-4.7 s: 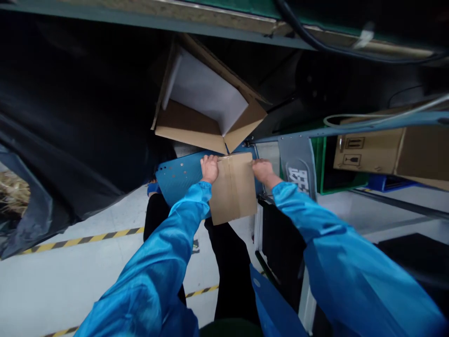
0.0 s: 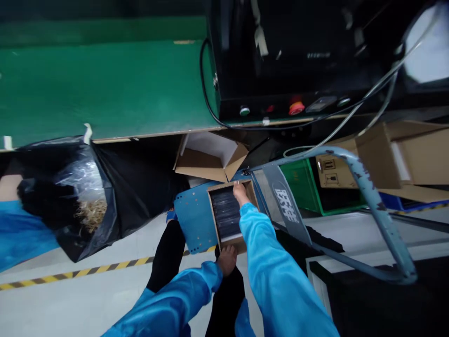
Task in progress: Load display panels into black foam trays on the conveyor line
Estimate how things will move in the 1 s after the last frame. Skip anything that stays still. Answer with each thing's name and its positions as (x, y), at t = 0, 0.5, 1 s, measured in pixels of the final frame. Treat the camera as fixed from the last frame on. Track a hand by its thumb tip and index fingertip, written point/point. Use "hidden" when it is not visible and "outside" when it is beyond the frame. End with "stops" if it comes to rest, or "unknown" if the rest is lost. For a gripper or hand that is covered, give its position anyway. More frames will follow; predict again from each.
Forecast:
small white cutter blade: (236, 184) (184, 113) (160, 82)
right hand: (234, 183)/(233, 186) (182, 120)/(186, 112) (156, 82)/(167, 80)

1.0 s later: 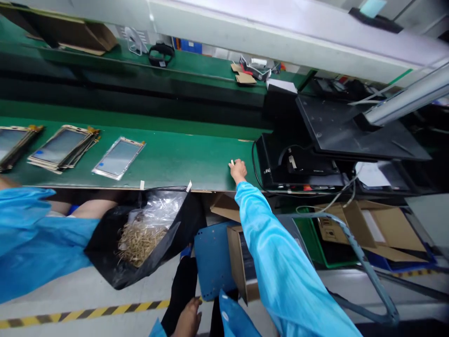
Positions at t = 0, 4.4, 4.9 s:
small white cutter blade: (232, 163) (225, 177) (225, 177)
left hand: (196, 314)/(205, 299) outside outside
right hand: (231, 163)/(235, 162) (278, 312)/(274, 301) (254, 276)/(249, 273)

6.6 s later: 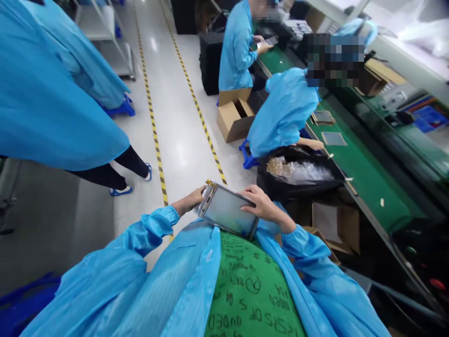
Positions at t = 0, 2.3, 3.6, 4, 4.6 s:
stack of glass touch panels: (229, 210) outside outside (243, 6) (249, 19)
left hand: (212, 202)/(215, 192) (179, 0)/(181, 6) outside (244, 3)/(244, 10) (251, 15)/(250, 19)
right hand: (240, 213)/(236, 194) outside outside (243, 1)/(245, 11) (250, 18)/(253, 25)

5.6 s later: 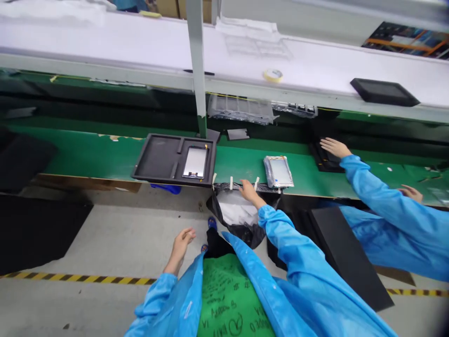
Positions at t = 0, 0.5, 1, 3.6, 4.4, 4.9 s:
black-edged display panel: (238, 134) (245, 129) hidden (132, 161) (158, 149) (160, 153)
left hand: (195, 230)/(193, 230) (190, 192)/(190, 196) (195, 163)/(196, 168) (130, 160)/(135, 156) (159, 147)/(158, 145) (159, 153)/(157, 147)
right hand: (240, 188)/(239, 180) (233, 136)/(237, 132) unknown

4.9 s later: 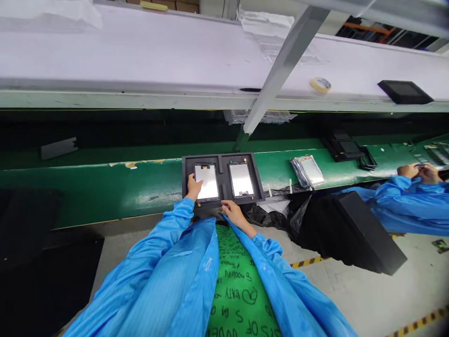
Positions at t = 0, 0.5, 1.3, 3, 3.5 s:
black-edged display panel: (59, 148) (59, 148) (59, 148) hidden outside
left hand: (203, 181)/(197, 174) (202, 185)/(196, 178) (162, 211)/(165, 203) (57, 225)/(64, 224) (6, 229)/(29, 219)
right hand: (223, 207)/(220, 202) (216, 187)/(216, 183) (181, 202)/(177, 194) unknown

